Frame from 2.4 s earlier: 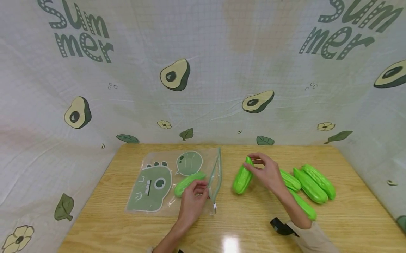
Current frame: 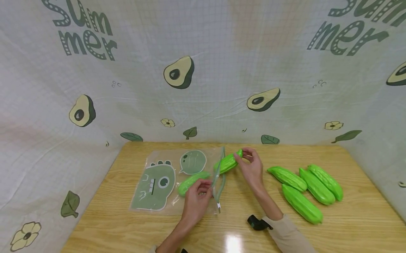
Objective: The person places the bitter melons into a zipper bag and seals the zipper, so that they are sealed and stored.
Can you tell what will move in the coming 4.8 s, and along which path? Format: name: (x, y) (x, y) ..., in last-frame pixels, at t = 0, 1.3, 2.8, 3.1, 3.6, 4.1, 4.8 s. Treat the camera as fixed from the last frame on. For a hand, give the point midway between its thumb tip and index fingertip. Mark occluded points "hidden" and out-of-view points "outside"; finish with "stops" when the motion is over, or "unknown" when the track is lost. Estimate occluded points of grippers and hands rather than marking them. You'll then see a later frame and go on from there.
green bitter melon: (192, 183) (189, 185) (183, 188) (181, 189) (178, 190) (175, 192) (172, 194)
green bitter melon: (228, 163) (221, 167) (215, 172) (213, 173) (210, 174) (206, 175) (203, 178)
right hand: (241, 153) (233, 158) (229, 164) (228, 165) (225, 167) (222, 169) (219, 172)

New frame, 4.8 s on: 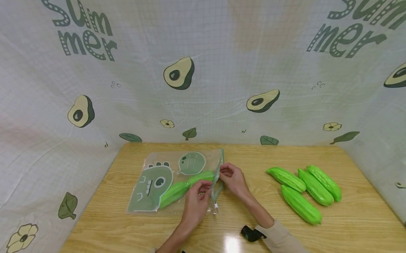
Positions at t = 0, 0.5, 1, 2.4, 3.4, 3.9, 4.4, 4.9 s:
green bitter melon: (202, 179) (200, 181) (198, 183) (192, 185) stops
right hand: (219, 173) (217, 175) (215, 177) (211, 180) (220, 179) (225, 180) (232, 181) (239, 183)

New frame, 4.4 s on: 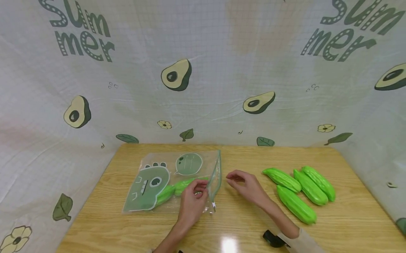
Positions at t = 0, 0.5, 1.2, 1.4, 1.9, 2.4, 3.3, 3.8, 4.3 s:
right hand: (229, 182) (236, 183) (246, 184) (250, 184) (261, 184) (268, 186) (278, 192) (279, 194) (279, 196)

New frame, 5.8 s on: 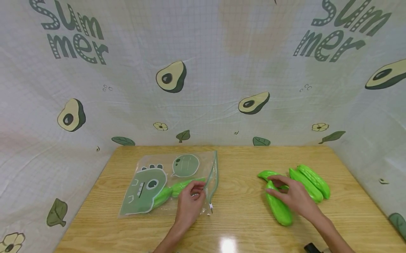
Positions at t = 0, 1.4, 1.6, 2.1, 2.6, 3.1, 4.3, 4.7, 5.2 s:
green bitter melon: (278, 205) (260, 194) (257, 192) (252, 188) (246, 182) (240, 177) (230, 167) (227, 166) (223, 165)
right hand: (270, 187) (265, 177) (264, 175) (261, 171) (258, 167) (253, 165) (244, 158) (241, 158) (237, 158)

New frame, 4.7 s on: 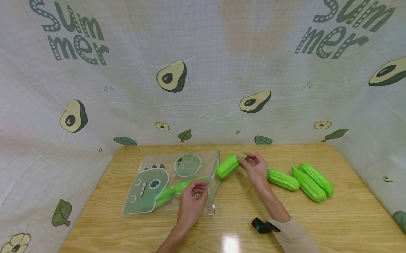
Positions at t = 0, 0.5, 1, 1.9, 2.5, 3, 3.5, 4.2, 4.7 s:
green bitter melon: (229, 165) (225, 164) (221, 166) (214, 170) (212, 172) (206, 172) (203, 172) (199, 174) (197, 175)
right hand: (243, 157) (238, 157) (234, 158) (227, 161) (224, 163) (222, 167) (220, 168) (217, 170) (215, 172)

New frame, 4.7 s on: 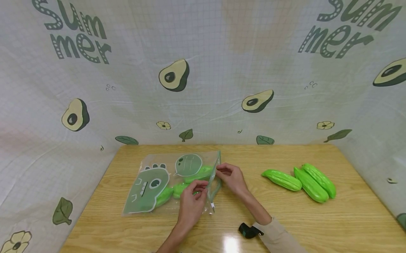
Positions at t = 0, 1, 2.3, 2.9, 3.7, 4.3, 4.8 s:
green bitter melon: (198, 174) (193, 177) (189, 181) stops
right hand: (216, 172) (213, 174) (208, 178) (206, 179) (210, 179) (215, 178) (222, 178)

